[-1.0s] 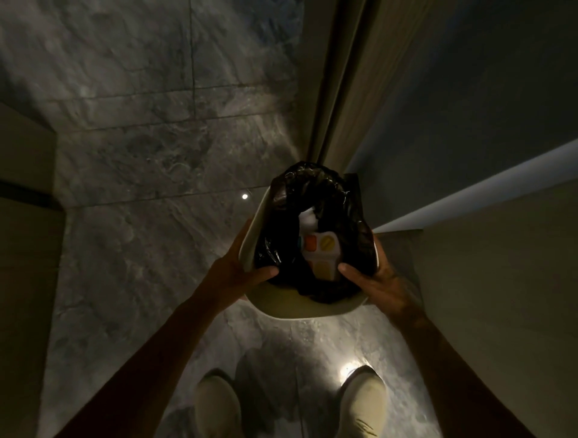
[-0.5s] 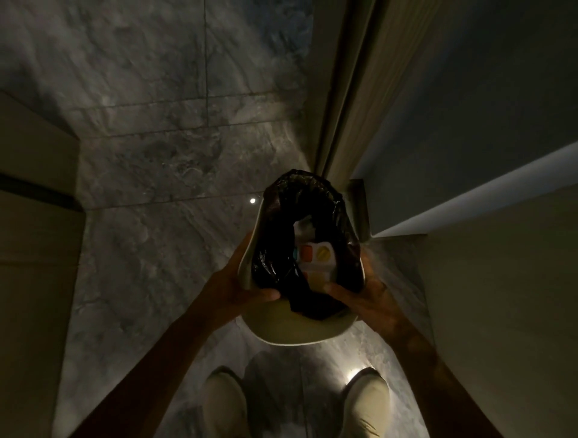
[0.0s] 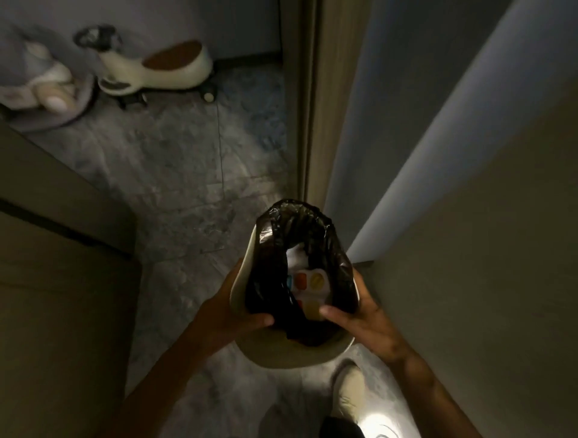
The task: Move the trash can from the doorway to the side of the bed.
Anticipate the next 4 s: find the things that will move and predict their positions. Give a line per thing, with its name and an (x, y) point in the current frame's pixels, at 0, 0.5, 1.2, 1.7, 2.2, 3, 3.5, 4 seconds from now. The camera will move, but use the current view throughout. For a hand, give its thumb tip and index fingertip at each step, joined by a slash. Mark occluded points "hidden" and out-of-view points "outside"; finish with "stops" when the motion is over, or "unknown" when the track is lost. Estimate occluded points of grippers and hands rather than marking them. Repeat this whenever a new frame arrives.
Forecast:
pale trash can with black liner: (294, 285) outside hidden hidden hidden outside outside outside
left hand: (273, 330)/(260, 263) outside unknown

